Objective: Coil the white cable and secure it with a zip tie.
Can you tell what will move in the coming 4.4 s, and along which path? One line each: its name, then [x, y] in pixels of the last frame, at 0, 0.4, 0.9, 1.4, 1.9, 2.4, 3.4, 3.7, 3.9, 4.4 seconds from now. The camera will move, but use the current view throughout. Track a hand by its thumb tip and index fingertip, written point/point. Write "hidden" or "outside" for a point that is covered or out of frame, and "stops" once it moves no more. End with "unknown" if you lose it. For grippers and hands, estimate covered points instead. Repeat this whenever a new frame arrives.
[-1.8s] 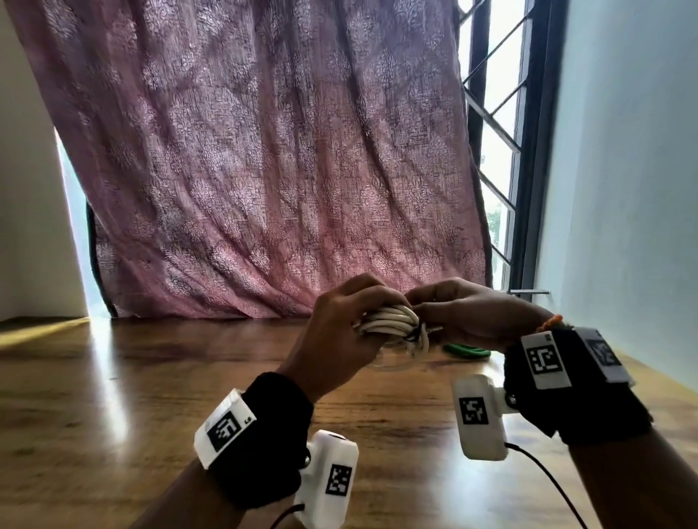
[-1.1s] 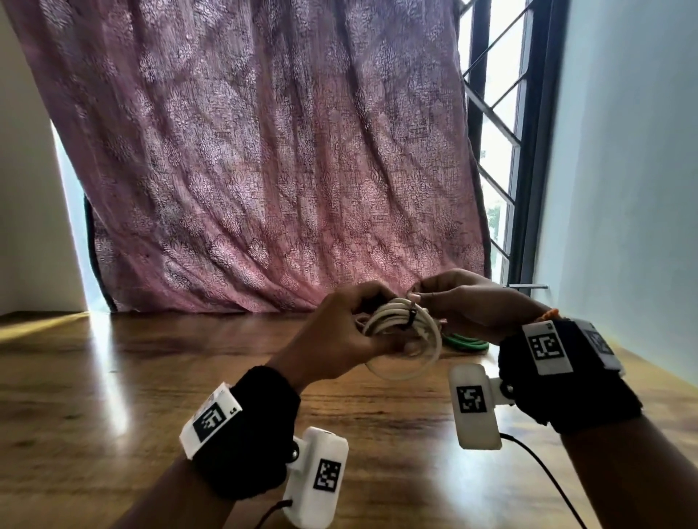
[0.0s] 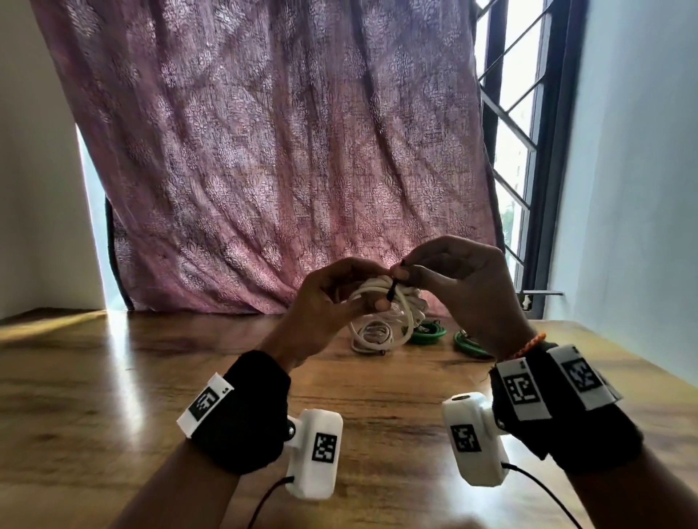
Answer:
white coiled cable with black zip tie: [387, 311] [384, 318] [386, 324] [391, 331] [395, 330] [393, 326] [388, 328] [392, 333] [393, 333] [402, 335]
left hand: [385, 307]/[383, 277] [386, 307]/[390, 280] [385, 309]/[393, 289] [390, 315]/[399, 294] [395, 317]/[403, 293] [386, 313]/[397, 289] [394, 313]/[402, 293] [395, 323]/[407, 297] [397, 322]/[406, 294] [404, 325]/[411, 294]
right hand: [400, 276]/[406, 265] [405, 294]/[394, 278] [412, 301]/[399, 291] [411, 305]/[401, 298] [421, 309]/[412, 300] [420, 301]/[412, 289] [408, 305]/[404, 300] [413, 320]/[406, 301] [414, 331]/[408, 291] [434, 322]/[414, 307]

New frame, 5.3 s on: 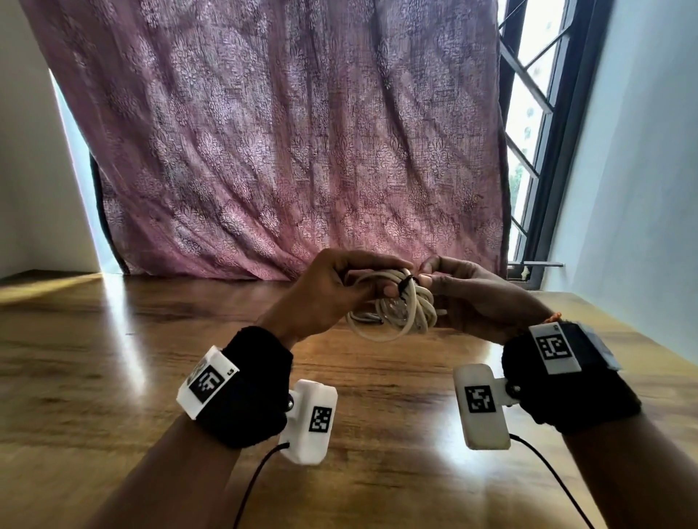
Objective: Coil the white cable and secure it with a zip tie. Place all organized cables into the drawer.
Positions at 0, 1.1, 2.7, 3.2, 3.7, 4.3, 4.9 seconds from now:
white coiled cable with black zip tie: [394, 305] [324, 335] outside outside outside stops
grey coiled cable: hidden [371, 301] outside outside outside stops
left hand: [395, 288]/[408, 245] [314, 315]/[307, 332] outside unknown
right hand: [432, 285]/[423, 277] [371, 297]/[382, 315] outside unknown

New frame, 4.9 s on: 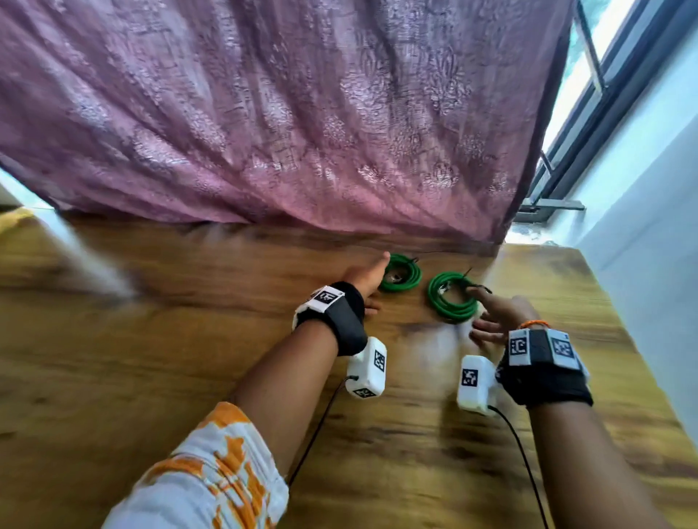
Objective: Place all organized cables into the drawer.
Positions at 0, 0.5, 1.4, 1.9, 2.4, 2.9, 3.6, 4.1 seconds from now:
small green coiled cable: [399, 273] [394, 280] outside outside outside outside outside outside
larger green coiled cable: [453, 296] [455, 299] [156, 422] outside outside outside outside outside
left hand: [389, 251]/[385, 275] [397, 268]/[378, 272] outside outside outside outside outside outside
right hand: [463, 293]/[478, 310] [469, 302]/[481, 299] [167, 420]/[177, 395] outside outside outside outside outside

